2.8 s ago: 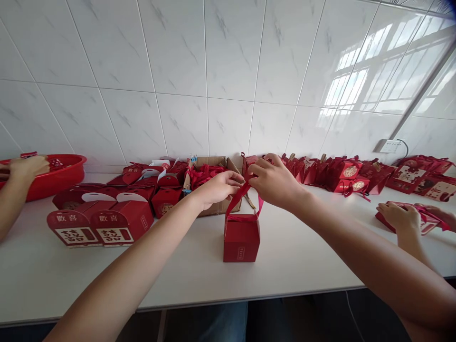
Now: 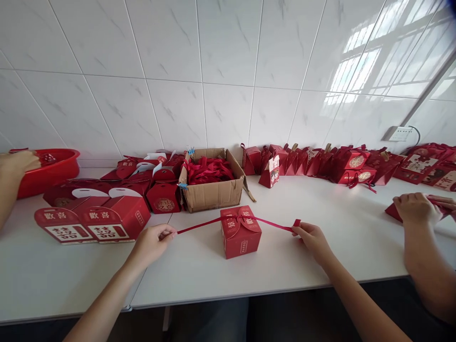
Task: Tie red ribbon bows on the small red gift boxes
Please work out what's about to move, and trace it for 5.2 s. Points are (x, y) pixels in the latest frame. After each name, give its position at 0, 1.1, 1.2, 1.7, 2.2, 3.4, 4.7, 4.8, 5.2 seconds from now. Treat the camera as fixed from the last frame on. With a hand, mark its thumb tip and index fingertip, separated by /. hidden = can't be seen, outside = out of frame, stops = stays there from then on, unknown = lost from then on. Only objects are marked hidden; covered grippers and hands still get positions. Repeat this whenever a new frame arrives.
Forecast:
red satin ribbon: (239, 218) (239, 216) (239, 217) (239, 217) (239, 217) (242, 221) (253, 211) stops
left hand: (176, 234)/(176, 235) (235, 222)/(234, 213) (235, 222)/(234, 213) (236, 221)/(236, 219) (233, 218)/(229, 211) (229, 218)/(215, 229) (258, 201)/(253, 202) (257, 201)/(252, 203) (235, 209)/(227, 211)
right hand: (292, 228)/(294, 235) (246, 231)/(238, 208) (245, 231)/(238, 208) (244, 236)/(243, 220) (249, 222)/(247, 210) (258, 219)/(272, 228) (255, 209)/(257, 207) (253, 210)/(253, 207) (252, 210)/(250, 216)

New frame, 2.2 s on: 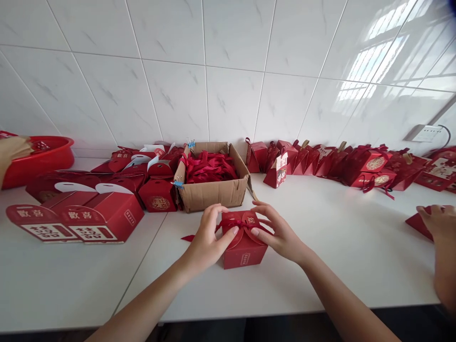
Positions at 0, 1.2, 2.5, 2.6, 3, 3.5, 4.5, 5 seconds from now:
red satin ribbon: (242, 224) (245, 229) (259, 222) (259, 221) (258, 223) (253, 222) (241, 213) (245, 217)
left hand: (234, 226)/(230, 216) (230, 225)/(213, 237) (266, 210)/(259, 210) (265, 210)/(258, 211) (237, 216)/(227, 215) (238, 222)/(229, 233) (244, 184)/(246, 204) (245, 214)/(244, 212)
right hand: (253, 232)/(251, 216) (263, 229)/(279, 239) (262, 220)/(265, 216) (259, 221)/(258, 215) (259, 221)/(255, 226) (254, 221)/(254, 231) (246, 228)/(245, 236) (246, 221)/(247, 233)

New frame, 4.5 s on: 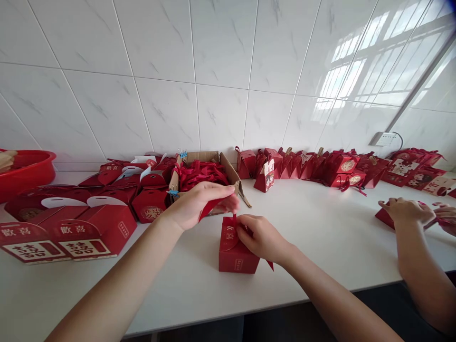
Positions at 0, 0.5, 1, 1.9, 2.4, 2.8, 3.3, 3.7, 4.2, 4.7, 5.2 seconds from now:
red satin ribbon: (234, 215) (239, 219) (237, 220) (238, 224) (237, 220) (237, 222) (243, 226) (242, 226) (243, 226) (237, 228) (239, 232)
left hand: (236, 188)/(238, 205) (238, 216)/(237, 214) (239, 226)/(230, 224) (233, 222)/(230, 226) (234, 218)/(231, 217) (237, 228)/(238, 227) (237, 226)/(236, 227) (236, 224)/(237, 225) (236, 223)/(239, 224) (234, 220)/(238, 221) (232, 217)/(239, 220)
right hand: (239, 229)/(239, 236) (240, 222)/(241, 233) (240, 220)/(247, 218) (241, 223)/(240, 232) (240, 221)/(237, 233) (241, 220)/(237, 230) (251, 228)/(249, 235) (257, 228)/(253, 222) (253, 219)/(251, 214) (254, 227)/(235, 228) (257, 235)/(239, 240)

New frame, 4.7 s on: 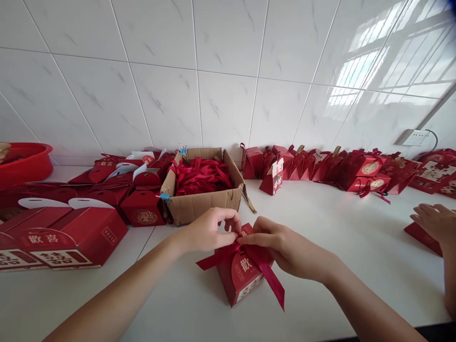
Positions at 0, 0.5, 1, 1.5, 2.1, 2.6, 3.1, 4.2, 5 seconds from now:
red satin ribbon: (239, 246) (241, 250) (243, 252) (245, 251) (244, 253) (253, 250) (249, 246) (250, 251) (248, 256)
left hand: (235, 235)/(240, 237) (232, 231)/(241, 235) (248, 234)/(240, 243) (252, 233)/(237, 238) (257, 234)/(230, 239) (256, 245)/(227, 243) (251, 234)/(233, 246) (246, 253)/(244, 245) (248, 252)/(247, 245)
right hand: (261, 247)/(236, 248) (264, 256)/(241, 261) (265, 252)/(242, 261) (265, 259)/(243, 266) (264, 259)/(249, 274) (272, 237)/(275, 243) (269, 237)/(259, 235) (261, 264)/(253, 267) (255, 280)/(245, 286)

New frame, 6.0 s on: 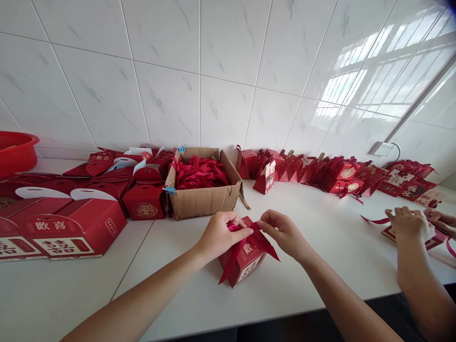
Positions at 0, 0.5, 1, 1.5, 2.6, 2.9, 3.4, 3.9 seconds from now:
small red gift box: (242, 254) (242, 254) (239, 255) (240, 255) (238, 256) (239, 257) (240, 258) (322, 185)
red satin ribbon: (251, 232) (249, 231) (238, 234) (235, 238) (242, 234) (243, 234) (243, 231) (325, 176)
left hand: (253, 229)/(242, 235) (250, 229)/(235, 234) (245, 218)/(229, 229) (241, 214)/(233, 227) (250, 235)/(241, 226) (250, 237)/(242, 227) (252, 229)/(240, 226) (223, 213)/(228, 219)
right hand: (257, 220)/(262, 228) (260, 214)/(265, 221) (242, 230)/(241, 232) (243, 236)/(248, 243) (258, 216)/(267, 214) (258, 214)/(268, 215) (259, 217)/(263, 219) (278, 242)/(268, 224)

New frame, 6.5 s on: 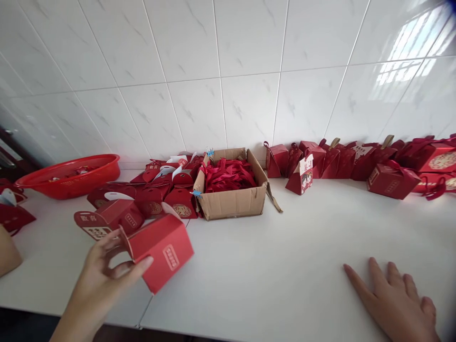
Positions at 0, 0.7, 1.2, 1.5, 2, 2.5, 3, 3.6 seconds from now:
small red gift box: (160, 250) (243, 235) stops
red satin ribbon: hidden hidden hidden (220, 175) (244, 178) (256, 158) (269, 153) (271, 161)
left hand: (149, 247)/(130, 228) (226, 215)/(225, 198) (226, 183)/(227, 187) (227, 182)/(225, 188) (250, 176)/(256, 176) (229, 165)/(230, 162) (217, 158)/(217, 157) (217, 163)/(218, 163)
right hand: (351, 268)/(371, 261) (326, 249)/(325, 230) (279, 230)/(252, 212) (272, 231)/(248, 216) (258, 157)/(244, 174) (303, 140)/(298, 140) (334, 140)/(333, 144) (347, 151)/(346, 150)

